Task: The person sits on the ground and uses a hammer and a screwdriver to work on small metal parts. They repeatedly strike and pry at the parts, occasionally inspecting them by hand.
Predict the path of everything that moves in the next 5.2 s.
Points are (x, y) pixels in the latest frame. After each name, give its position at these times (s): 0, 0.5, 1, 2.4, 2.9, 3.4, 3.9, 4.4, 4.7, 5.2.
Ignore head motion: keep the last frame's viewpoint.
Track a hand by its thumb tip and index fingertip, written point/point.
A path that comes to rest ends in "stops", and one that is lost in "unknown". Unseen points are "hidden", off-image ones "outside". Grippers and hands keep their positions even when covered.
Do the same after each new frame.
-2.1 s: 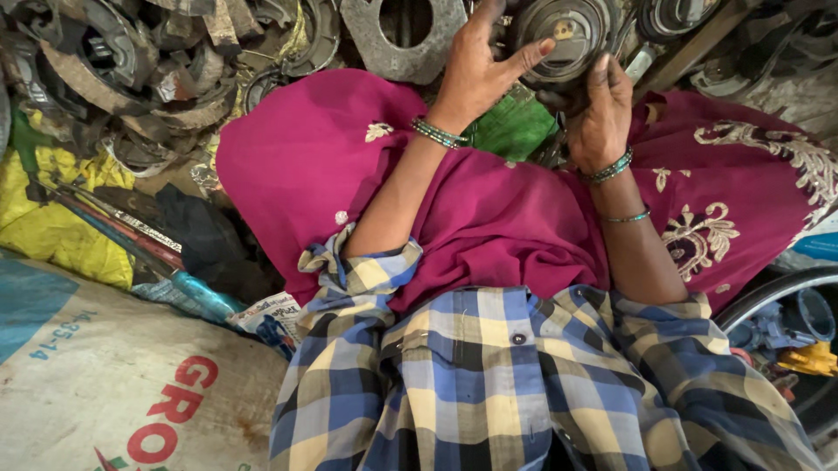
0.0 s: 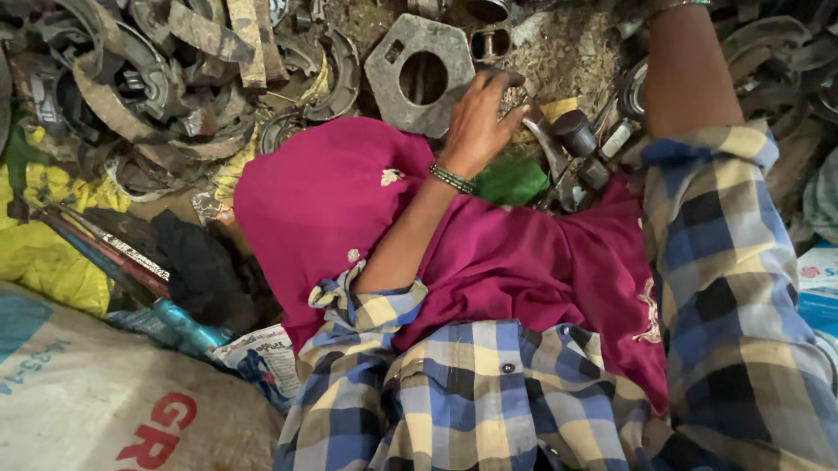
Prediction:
black brake lever with metal bracket: hidden hidden hidden (523, 76) (522, 89) (535, 85) (556, 93) (547, 98) (552, 99) (545, 103)
left hand: (525, 108)/(507, 76) (532, 106)/(521, 77) (524, 95)/(511, 67) (475, 52)/(495, 28) (485, 57)/(500, 39) unknown

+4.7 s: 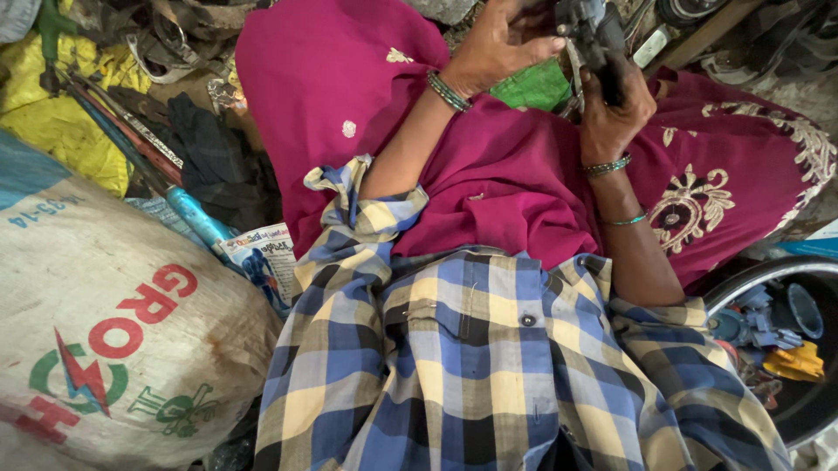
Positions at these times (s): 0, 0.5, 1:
left hand: (558, 48)/(564, 4) (547, 48)/(555, 8) (547, 34)/(550, 16)

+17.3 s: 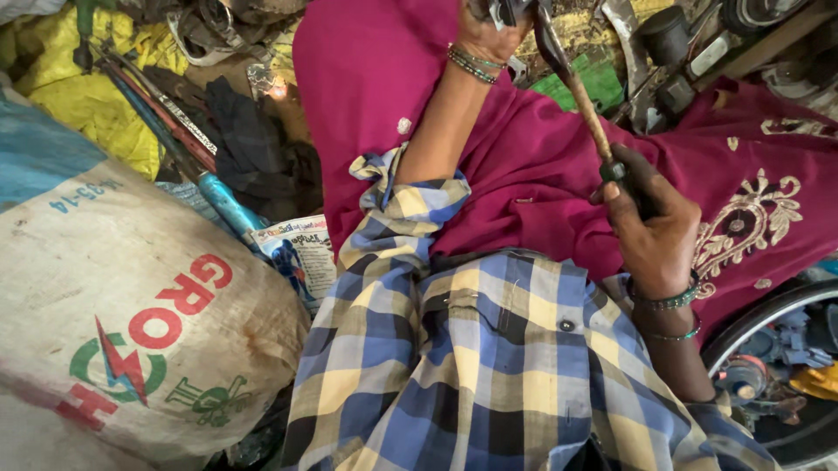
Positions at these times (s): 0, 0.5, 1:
long screwdriver with dark handle: (597, 133) (593, 143) (611, 120)
right hand: (609, 187)/(617, 150) (599, 190)/(609, 154) (627, 171)/(638, 145)

